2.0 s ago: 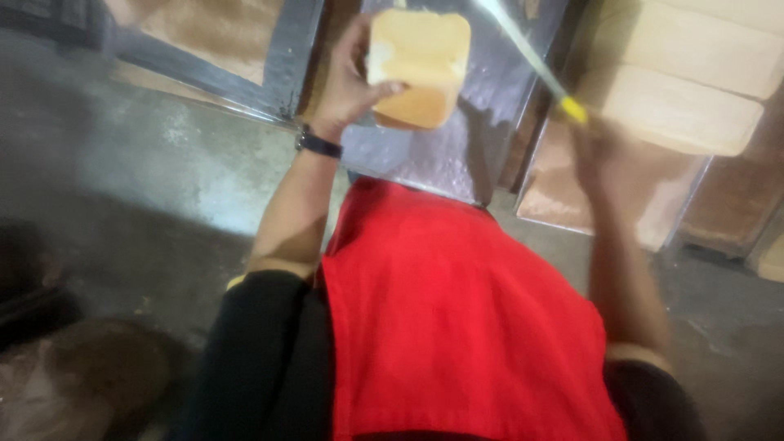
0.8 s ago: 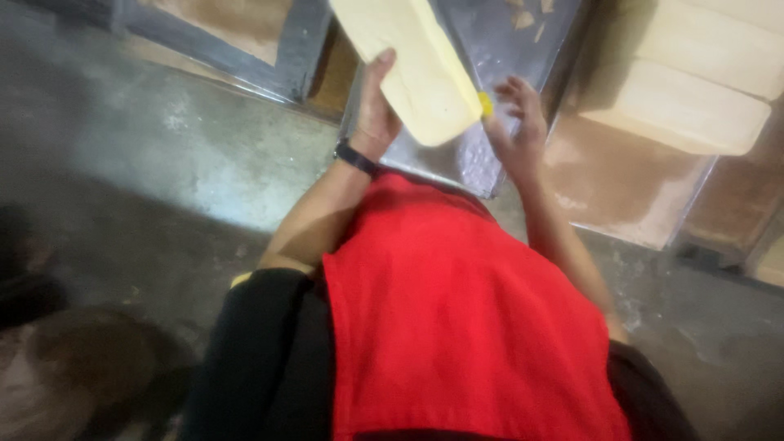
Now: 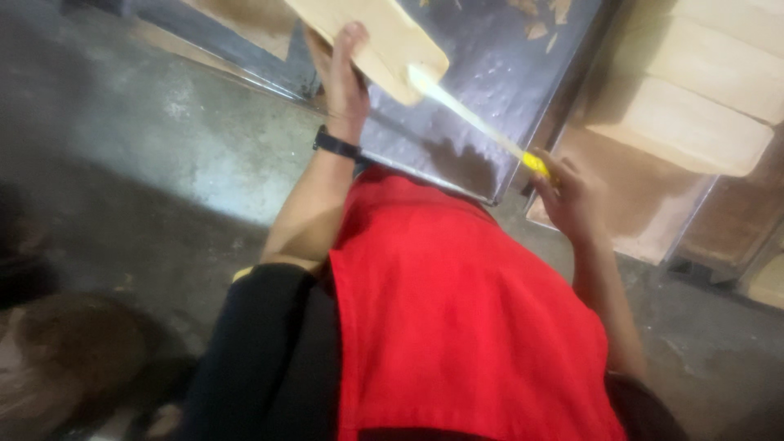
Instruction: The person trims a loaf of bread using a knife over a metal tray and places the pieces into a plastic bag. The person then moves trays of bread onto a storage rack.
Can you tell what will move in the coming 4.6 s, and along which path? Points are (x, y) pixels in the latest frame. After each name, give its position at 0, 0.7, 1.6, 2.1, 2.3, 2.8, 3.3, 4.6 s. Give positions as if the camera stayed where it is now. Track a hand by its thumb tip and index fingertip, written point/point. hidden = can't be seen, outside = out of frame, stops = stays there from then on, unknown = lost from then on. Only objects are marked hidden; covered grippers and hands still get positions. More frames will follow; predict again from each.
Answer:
pale bread loaf: (374, 31) (377, 34) (360, 49) (358, 73) (354, 76) (453, 90) (613, 189) (586, 96)
yellow-handled knife: (490, 131) (497, 127) (528, 115) (518, 96) (513, 108) (556, 101) stops
left hand: (356, 34)/(315, 8) (362, 32)/(313, 7) (331, 43)/(374, 7) (362, 33)/(403, 11) (380, 41)/(414, 28) (442, 79)/(458, 57) (590, 158)/(612, 105) outside
right hand: (534, 177)/(539, 153) (542, 176)/(548, 158) (535, 149)/(534, 142) (533, 149)/(529, 151) (524, 150)/(535, 139) (536, 153)/(545, 111) (639, 200)/(621, 175) outside

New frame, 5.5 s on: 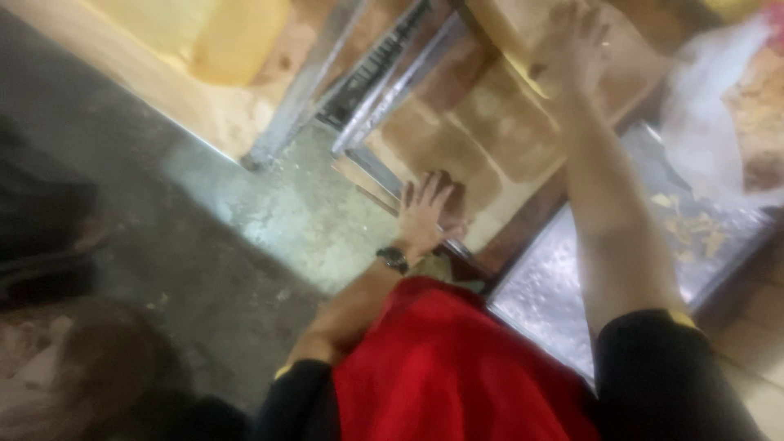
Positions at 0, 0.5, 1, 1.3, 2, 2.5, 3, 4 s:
golden-crusted bread loaf: (533, 43) (665, 83) (616, 347) (608, 359) stops
stained brown baking paper: (490, 129) (490, 129) (459, 136) (454, 140) (467, 143) (454, 137) (504, 139) (462, 150)
dark metal baking tray: (490, 135) (490, 135) (490, 135) (490, 135) (490, 135) (490, 135) (490, 135) (506, 152)
left hand: (463, 232)/(450, 182) (452, 221)/(441, 181) (477, 263)/(484, 215) (477, 264)/(472, 205) (453, 274)/(452, 213) (460, 268)/(447, 208) (458, 274)/(465, 226) (488, 225)/(493, 183)
right hand: (537, 54)/(556, 1) (653, 146)/(674, 112) (611, 385)/(653, 358) (542, 268)/(545, 239) (561, 149)/(579, 127) (536, 189)/(540, 178) (642, 199)/(659, 194) (562, 179)/(570, 156)

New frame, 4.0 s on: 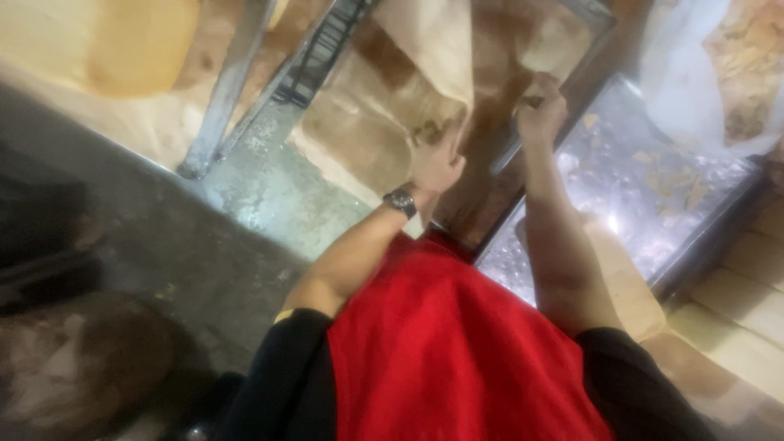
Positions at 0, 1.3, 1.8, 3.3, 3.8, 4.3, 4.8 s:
stained brown baking paper: (429, 92) (420, 67) (405, 64) (441, 66) (443, 75) (431, 69) (427, 60)
dark metal baking tray: (472, 86) (436, 74) (436, 74) (455, 66) (455, 72) (439, 70) (434, 64)
paper-lined metal tray: (129, 74) (129, 74) (129, 74) (129, 74) (129, 74) (129, 74) (246, 51)
yellow bread loaf: (98, 39) (98, 39) (98, 39) (98, 39) (98, 39) (98, 39) (165, 79)
left hand: (461, 157)/(457, 110) (463, 176)/(460, 133) (443, 174)/(443, 139) (385, 70)/(344, 27) (392, 68)/(349, 26) (383, 93)/(365, 79) (215, 58)/(168, 38)
right hand: (529, 103)/(534, 78) (504, 58)/(537, 30) (390, 91)/(403, 57) (500, 106)/(537, 73) (505, 111)/(537, 74) (496, 102)/(499, 81) (497, 96)/(500, 79)

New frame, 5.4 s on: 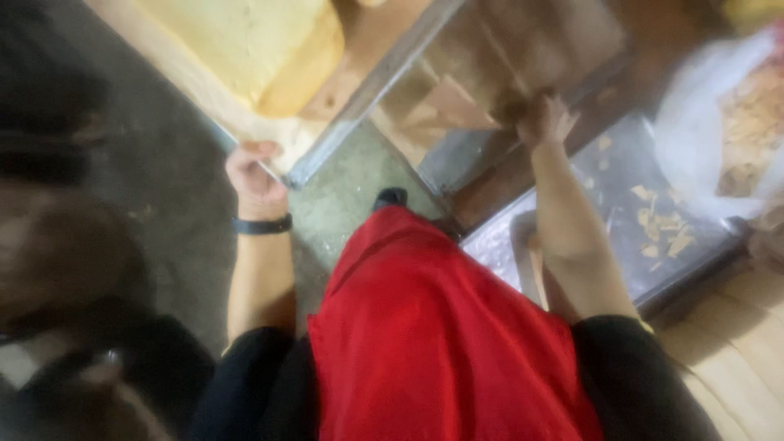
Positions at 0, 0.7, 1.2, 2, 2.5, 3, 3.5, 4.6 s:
paper-lined metal tray: (294, 61) (391, 113) (359, 102) (495, 92) (495, 77) (474, 73) (454, 73) (504, 126)
yellow bread loaf: (251, 43) (288, 119) (264, 95) (375, 86) (420, 82) (411, 75) (393, 83) (444, 145)
yellow bread loaf: hidden (478, 59) (473, 53) (529, 43) (518, 36) (504, 40) (473, 36) (569, 144)
yellow bread loaf: hidden hidden hidden (624, 23) (600, 2) (581, 10) (550, 17) (566, 77)
left hand: (279, 165)/(268, 151) (328, 230)/(340, 213) (322, 221)/(331, 215) (370, 224)/(379, 220) (412, 208)/(415, 196) (410, 184)/(416, 179) (399, 192)/(405, 177) (424, 232)/(432, 197)
right hand: (525, 113)/(542, 93) (488, 110)/(511, 74) (483, 115)/(494, 93) (485, 115)/(495, 98) (487, 117)/(496, 104) (490, 134)/(504, 115) (609, 95)/(611, 71) (647, 162)/(652, 161)

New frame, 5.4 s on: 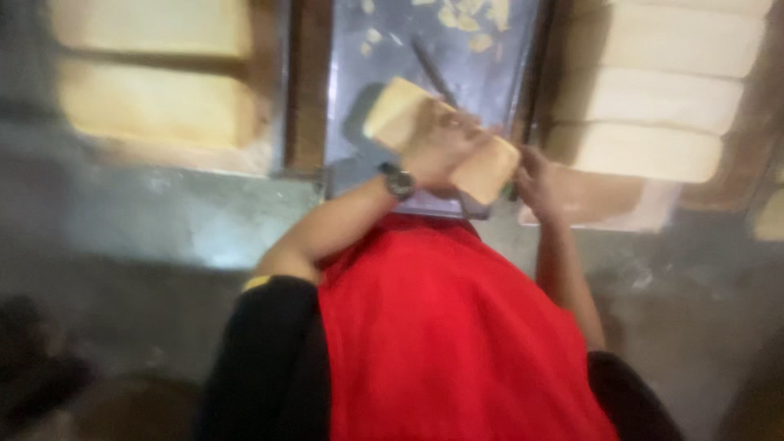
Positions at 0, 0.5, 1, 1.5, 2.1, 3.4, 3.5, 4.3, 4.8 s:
yellow-handled knife: (439, 81) (446, 106) (437, 30) (395, 104) (439, 107) (414, 113) (410, 109) (491, 89) (374, 91)
golden-crusted bread loaf: (441, 141) (394, 108) (382, 101) (409, 97) (400, 98) (385, 102) (385, 100) (378, 106) (371, 112)
left hand: (461, 182)/(489, 131) (398, 160)/(358, 76) (396, 149)/(326, 88) (405, 140)/(379, 60) (396, 131)/(366, 62) (382, 137)/(362, 62) (382, 136)/(361, 61) (376, 119)/(346, 63) (361, 122)/(330, 75)
right hand: (518, 168)/(515, 151) (479, 148)/(484, 130) (433, 88)/(425, 72) (455, 138)/(470, 122) (501, 138)/(516, 138) (483, 143)/(502, 131) (481, 143)/(499, 131) (526, 147)/(541, 148) (437, 139)/(450, 135)

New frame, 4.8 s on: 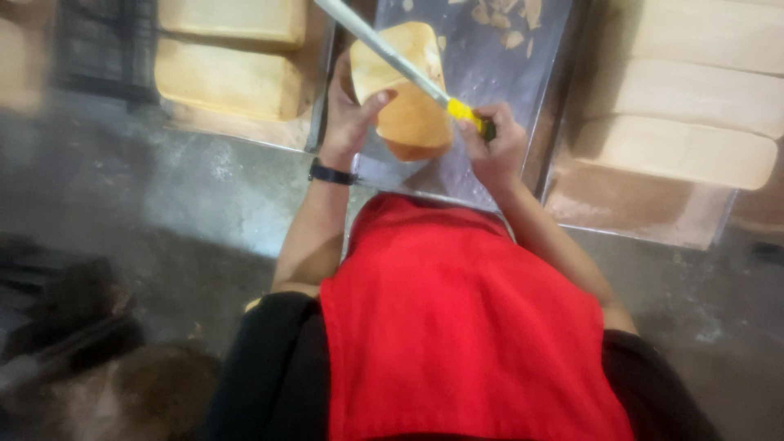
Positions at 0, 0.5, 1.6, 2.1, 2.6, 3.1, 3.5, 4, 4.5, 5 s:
yellow-handled knife: (416, 76) (440, 85) (395, 78) (507, 124) (586, 93) (527, 51) (438, 106) (484, 106) (464, 93) (464, 94)
golden-crusted bread loaf: (404, 89) (403, 88) (400, 96) (399, 93) (467, 94) (448, 85) (454, 83) (454, 84) (472, 92) (475, 94)
left hand: (388, 94)/(365, 46) (393, 96)/(364, 49) (367, 89)/(356, 48) (353, 86)/(359, 55) (418, 141)/(380, 55) (445, 124)/(416, 48) (451, 127)/(425, 49) (449, 118)/(422, 55) (465, 131)/(436, 65) (471, 134)/(443, 70)
right hand: (465, 120)/(479, 117) (494, 124)/(516, 122) (457, 110)/(470, 103) (507, 131)/(506, 136) (545, 110)/(539, 95) (524, 74)/(523, 52) (503, 123)/(498, 103) (556, 123)/(559, 102) (539, 125)/(538, 105) (535, 126)/(534, 108)

